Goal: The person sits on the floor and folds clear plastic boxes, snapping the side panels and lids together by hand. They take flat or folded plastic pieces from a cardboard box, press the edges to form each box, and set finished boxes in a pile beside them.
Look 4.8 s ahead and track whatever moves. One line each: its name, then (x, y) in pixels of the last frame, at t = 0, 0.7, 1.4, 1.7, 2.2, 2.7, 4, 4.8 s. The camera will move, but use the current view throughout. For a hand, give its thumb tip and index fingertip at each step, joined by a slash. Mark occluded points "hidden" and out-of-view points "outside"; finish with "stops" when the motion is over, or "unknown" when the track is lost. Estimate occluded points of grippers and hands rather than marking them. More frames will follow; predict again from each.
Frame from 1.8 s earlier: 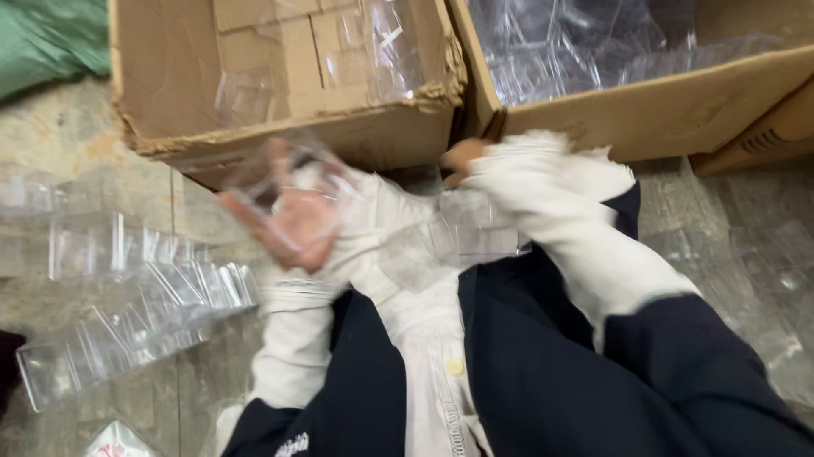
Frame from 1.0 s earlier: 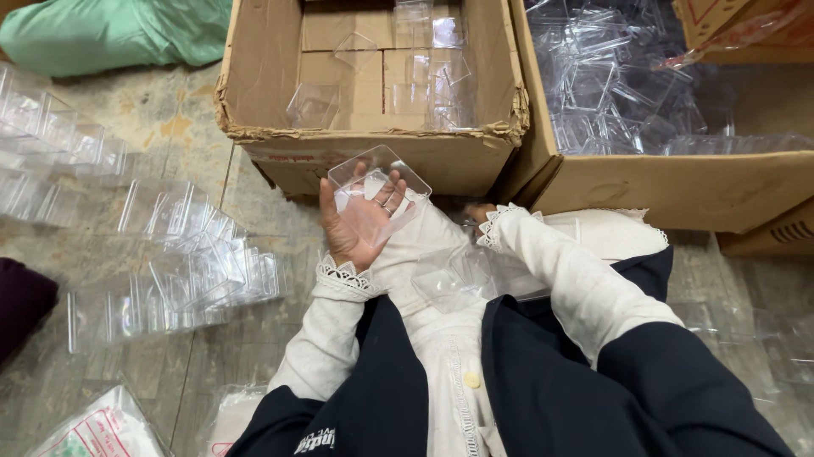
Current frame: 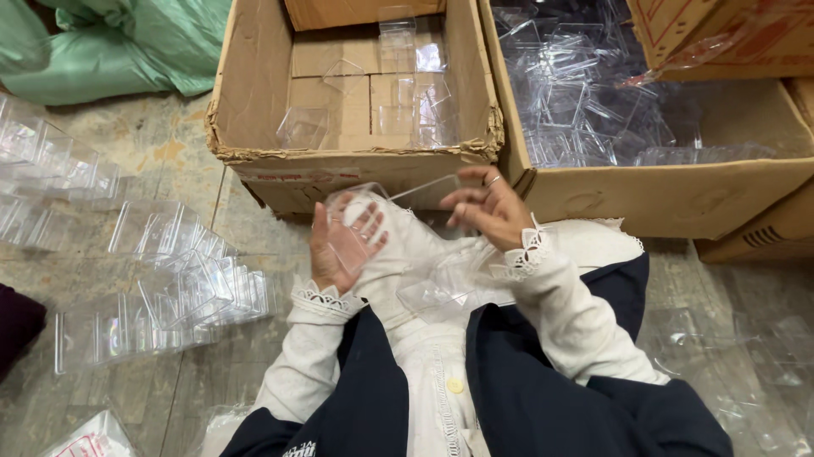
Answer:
clear plastic box half: (356, 226) (381, 227) (389, 233) (380, 230) (372, 232) (361, 219) (358, 220) (247, 361)
clear plastic box lid: (430, 209) (420, 225) (419, 237) (394, 225) (383, 226) (377, 218) (370, 218) (251, 359)
left hand: (318, 210)/(352, 198) (353, 225)/(371, 186) (386, 253)/(385, 207) (406, 272)/(363, 207) (398, 273)/(357, 215) (379, 259)/(354, 194) (338, 241)/(340, 223) (255, 394)/(250, 377)
right hand: (462, 213)/(460, 180) (417, 253)/(434, 189) (414, 266)/(429, 216) (379, 235)/(397, 202) (377, 244)/(388, 219) (382, 259)/(381, 213) (400, 245)/(393, 219) (412, 267)/(407, 222)

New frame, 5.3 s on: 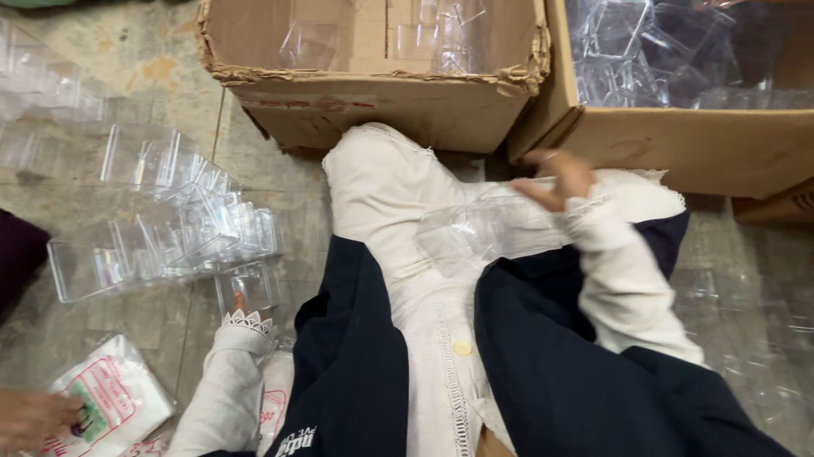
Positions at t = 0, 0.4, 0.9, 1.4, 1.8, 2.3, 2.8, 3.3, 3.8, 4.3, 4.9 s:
clear plastic box half: (473, 228) (484, 229) (463, 203) (407, 179) (379, 188) (440, 185) (453, 178) (443, 189) (460, 170) (450, 163) (232, 305)
clear plastic box lid: (564, 202) (564, 202) (564, 202) (533, 200) (546, 166) (506, 175) (487, 188) (467, 196) (476, 173) (457, 159) (236, 304)
left hand: (284, 328)/(277, 317) (341, 270)/(327, 254) (462, 210)/(423, 161) (346, 145)/(424, 135) (346, 145)/(403, 141) (400, 145)/(457, 129) (434, 184)/(448, 127) (433, 193)/(438, 145) (449, 183)/(434, 147) (431, 191)/(423, 160) (266, 335)/(241, 304)
right hand: (515, 188)/(530, 156) (494, 243)/(503, 213) (508, 224)/(511, 214) (546, 196)/(555, 173) (574, 178)/(584, 169) (481, 206)/(507, 161) (472, 210)/(504, 153) (462, 222)/(480, 164) (452, 207)/(489, 149) (500, 197)/(494, 164) (494, 188)/(492, 155)

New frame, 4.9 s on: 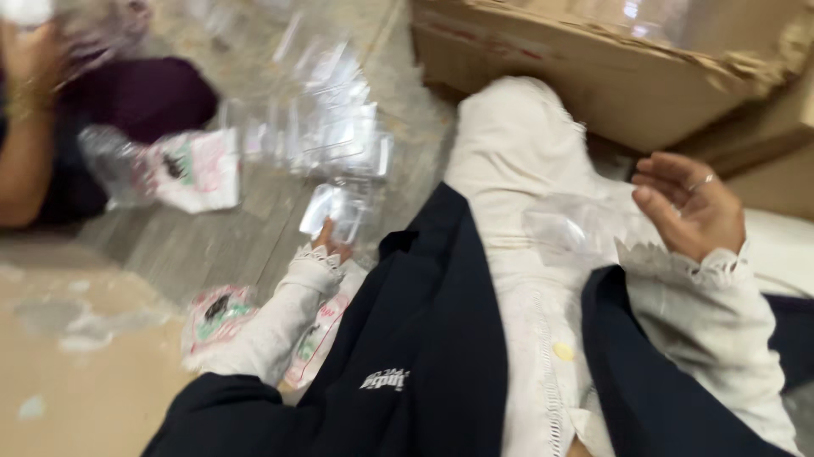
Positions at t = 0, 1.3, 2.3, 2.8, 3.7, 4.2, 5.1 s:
clear plastic box half: hidden outside outside (589, 112) (609, 147) (621, 181) (582, 180)
clear plastic box lid: hidden hidden outside (658, 254) (670, 188) (662, 208) (625, 198)
left hand: (348, 251)/(338, 215) outside outside (522, 74)/(601, 77) (565, 165)/(601, 108) (587, 214)/(617, 130) (578, 224)/(578, 139)
right hand: (641, 195)/(656, 158) outside outside (677, 248)/(701, 250) (613, 219)/(668, 156) (595, 241)/(664, 173) (580, 239)/(624, 167)

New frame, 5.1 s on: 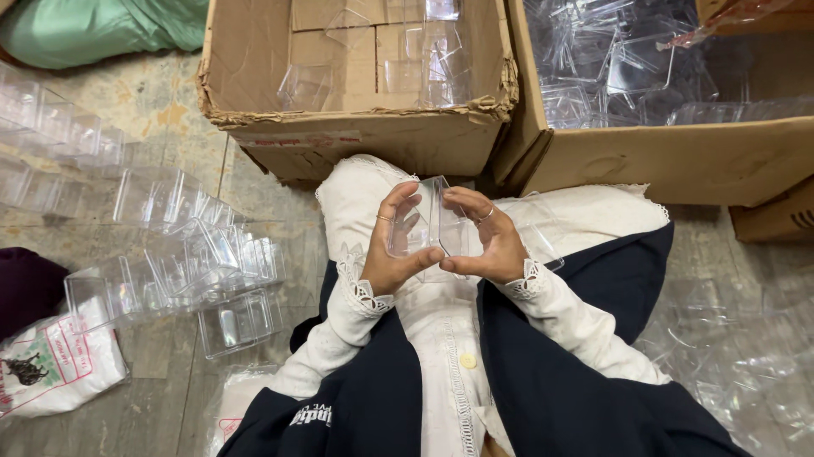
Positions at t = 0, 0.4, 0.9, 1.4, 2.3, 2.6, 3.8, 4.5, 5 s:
clear plastic box half: (417, 222) (386, 213) (388, 219) (387, 200) (368, 289) (244, 359) (222, 330) stops
clear plastic box lid: (453, 223) (400, 208) (398, 214) (395, 198) (373, 286) (248, 357) (225, 330) stops
clear plastic box half: hidden hidden hidden hidden hidden hidden (472, 251) (437, 219) (434, 280)
clear plastic box lid: hidden hidden hidden hidden hidden hidden (526, 260) (488, 226) (470, 282)
left hand: (437, 255)/(410, 189) (416, 244)/(366, 182) (409, 249)/(369, 194) (402, 241)/(351, 181) (353, 292)/(362, 282) (233, 347)/(269, 353) (471, 228)/(451, 222) (425, 222)/(411, 215) (407, 268)/(429, 236)
right hand: (447, 265)/(450, 198) (396, 211)/(402, 177) (390, 221)/(395, 191) (420, 197)/(410, 187) (441, 259)/(431, 218) (451, 227)/(449, 201) (526, 263)/(540, 247) (476, 256)/(497, 240) (475, 261)/(469, 249)

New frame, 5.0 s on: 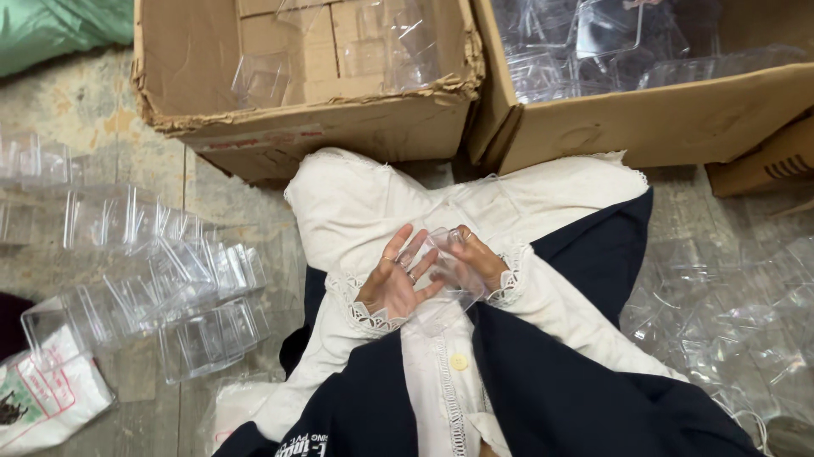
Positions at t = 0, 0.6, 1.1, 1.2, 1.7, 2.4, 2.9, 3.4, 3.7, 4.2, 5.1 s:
clear plastic box half: (417, 273) (396, 220) (406, 218) (406, 219) (385, 239) (384, 221) (382, 233) (374, 239) (365, 208) (362, 197) (361, 191)
clear plastic box lid: (455, 269) (448, 220) (448, 228) (448, 228) (413, 237) (415, 228) (415, 238) (416, 244) (409, 220) (404, 213) (401, 211)
left hand: (388, 266)/(408, 227) (405, 225)/(391, 196) (419, 233)/(403, 199) (420, 236)/(404, 202) (394, 248)/(380, 226) (365, 214)/(376, 203) (380, 220)/(379, 208) (369, 199)/(381, 203) (383, 227)/(352, 173) (381, 228)/(364, 166) (373, 201)/(361, 166)
right hand: (458, 247)/(452, 235) (434, 255)/(447, 196) (428, 261)/(441, 198) (427, 259)/(438, 197) (397, 258)/(402, 210) (397, 243)/(405, 192) (396, 240)/(404, 198) (411, 266)/(386, 195) (395, 241)/(382, 184) (392, 225)/(380, 175) (392, 215)/(381, 178)

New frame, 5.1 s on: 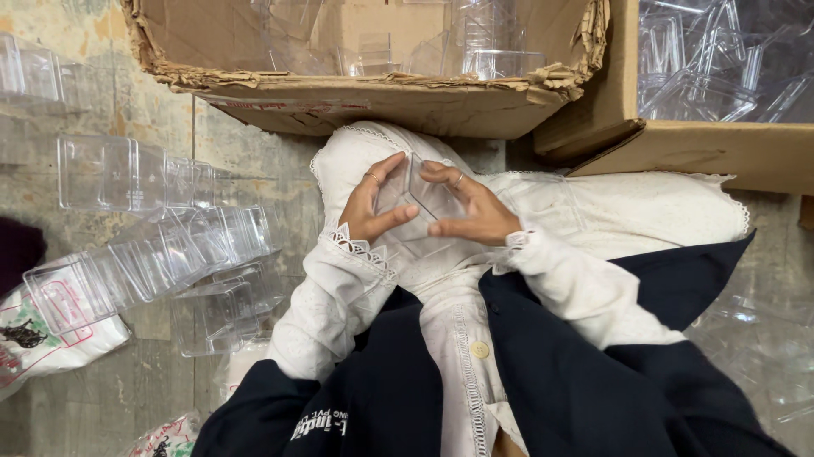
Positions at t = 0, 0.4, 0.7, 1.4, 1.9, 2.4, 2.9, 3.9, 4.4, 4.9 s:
clear plastic box half: (399, 193) (402, 185) (398, 194) (435, 226) hidden hidden hidden hidden hidden hidden
clear plastic box lid: (435, 197) (433, 191) (427, 193) (485, 240) (520, 225) (540, 214) (587, 242) (501, 291) (505, 297) (498, 293)
clear plastic box half: hidden hidden hidden hidden hidden outside (487, 195) (456, 276) (461, 283) (458, 288)
left hand: (414, 213)/(402, 156) (420, 201)/(395, 149) (412, 189)/(396, 164) (448, 243)/(414, 182) outside outside (467, 260)/(465, 114) (467, 336)/(468, 221) (469, 346)/(475, 231) (474, 353)/(476, 234)
right hand: (432, 229)/(425, 178) (427, 219)/(425, 169) (430, 203)/(426, 163) (494, 295)/(497, 245) (684, 328)/(716, 306) (544, 219)/(556, 205) (562, 251)/(600, 232) (477, 330)/(490, 258) (486, 336)/(498, 273) (481, 340)/(490, 271)

